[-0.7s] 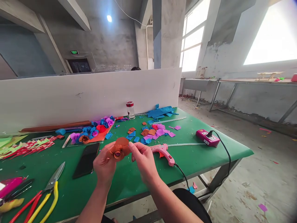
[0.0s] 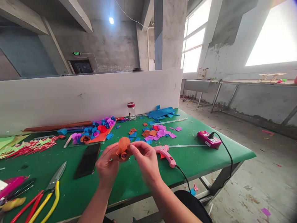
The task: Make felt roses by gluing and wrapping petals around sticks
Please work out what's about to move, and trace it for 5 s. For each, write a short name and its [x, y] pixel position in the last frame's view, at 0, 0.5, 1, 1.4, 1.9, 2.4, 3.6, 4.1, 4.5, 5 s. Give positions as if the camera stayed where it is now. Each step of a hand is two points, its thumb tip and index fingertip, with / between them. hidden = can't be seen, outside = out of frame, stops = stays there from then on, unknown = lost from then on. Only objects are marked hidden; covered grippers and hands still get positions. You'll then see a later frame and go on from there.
orange-brown felt rose on a stick: [123, 149] [126, 150] [131, 150] [118, 142] [123, 141] [123, 142] [110, 146] [114, 144] stops
pink hot glue gun: [165, 154] [165, 154] [165, 154] [165, 154] [165, 154] [165, 154] [138, 144] [133, 146] stops
left hand: [121, 151]/[121, 148] [126, 151]/[126, 150] [124, 153]/[128, 151] [126, 149]/[126, 148] [129, 151]/[130, 150] [131, 148]/[129, 145] [119, 148]/[117, 147] [123, 147]/[121, 146] stops
right hand: [132, 145]/[130, 146] [136, 141]/[128, 145] [140, 138]/[134, 139] [145, 136]/[138, 139] [137, 143]/[135, 144] [165, 138]/[163, 139] [137, 152]/[139, 144] [135, 154]/[137, 144] stops

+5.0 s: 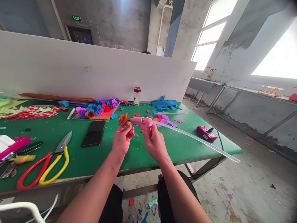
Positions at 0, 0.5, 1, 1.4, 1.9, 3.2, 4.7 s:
pink hot glue gun: [143, 123] [144, 123] [144, 123] [144, 123] [145, 123] [171, 134] [171, 134]
right hand: [144, 131]/[145, 126] [145, 131]/[145, 125] [146, 131]/[145, 126] [146, 131]/[145, 126] [147, 131]/[147, 125] [145, 123]/[142, 119] [140, 128]/[135, 119]

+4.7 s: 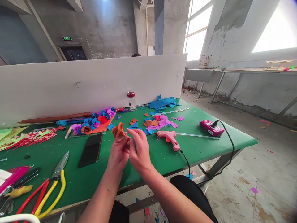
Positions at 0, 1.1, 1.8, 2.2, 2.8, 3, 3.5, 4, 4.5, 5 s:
orange-brown felt rose on a stick: [118, 131] [118, 132] [118, 133] [119, 136] [128, 137] [129, 137] [129, 137] [126, 135] [126, 134] [124, 136]
left hand: [128, 136]/[126, 134] [126, 137]/[124, 134] [128, 137]/[125, 134] [124, 139]/[122, 137] [127, 143]/[129, 141] [128, 143]/[130, 141] [130, 142]/[131, 142] [128, 140]/[128, 140] [126, 140]/[127, 140] [128, 140]/[126, 138]
right hand: [133, 139]/[126, 130] [133, 139]/[127, 131] [135, 136]/[132, 133] [148, 127]/[149, 137] [136, 139]/[136, 141] [135, 139]/[135, 141] [136, 139]/[136, 140] [134, 140]/[134, 141] [141, 132]/[136, 141] [135, 138]/[134, 141]

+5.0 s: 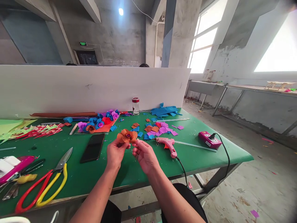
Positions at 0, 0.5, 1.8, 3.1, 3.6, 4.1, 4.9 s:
orange-brown felt rose on a stick: [127, 137] [129, 137] [130, 137] [124, 139] [128, 176] outside outside
left hand: [130, 142]/[128, 140] [132, 142]/[130, 140] [134, 142]/[132, 140] [128, 141]/[127, 140] [129, 185]/[130, 181] [129, 221]/[130, 212] outside
right hand: [137, 140]/[136, 143] [138, 140]/[139, 143] [138, 139]/[137, 142] [146, 137]/[144, 141] [154, 172]/[151, 173] outside outside

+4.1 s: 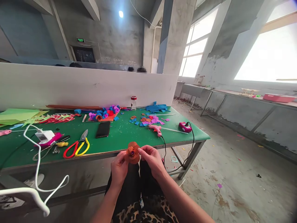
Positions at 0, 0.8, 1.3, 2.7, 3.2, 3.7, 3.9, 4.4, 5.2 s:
orange-brown felt rose on a stick: [133, 153] [136, 159] [137, 161] [138, 161] [139, 162] [139, 163] [140, 163] [138, 159] [131, 151]
left hand: [131, 155]/[131, 154] [132, 159]/[134, 158] [134, 160]/[136, 159] [134, 161]/[137, 160] [137, 162]/[138, 160] [138, 163]/[140, 163] [137, 163]/[140, 166] [138, 161]/[139, 160] [135, 156]/[134, 157]
right hand: [138, 149]/[140, 153] [147, 153]/[147, 155] [142, 159]/[143, 159] [143, 158]/[140, 161] [143, 160]/[139, 161] [144, 162]/[141, 165] [145, 154]/[146, 157] [144, 158]/[145, 162] [140, 163]/[139, 162]

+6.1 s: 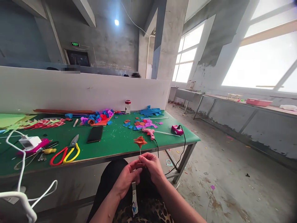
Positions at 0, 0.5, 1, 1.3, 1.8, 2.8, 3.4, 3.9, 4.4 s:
orange-brown felt rose on a stick: [140, 142] [141, 139] [136, 140] [123, 152] [131, 147] [137, 151] [139, 150] [145, 143] [138, 146]
left hand: [142, 167]/[143, 163] [110, 172]/[112, 173] [74, 196]/[72, 200] [120, 169]/[123, 166] [130, 160]/[132, 159] [134, 163]/[136, 165] [131, 172]/[130, 175] unknown
right hand: [139, 156]/[140, 160] [140, 152]/[141, 156] [134, 157]/[135, 160] [124, 168]/[126, 171] [130, 163]/[131, 167] [135, 162]/[137, 163] [135, 158]/[138, 159] [143, 152]/[144, 154] [138, 157]/[139, 158]

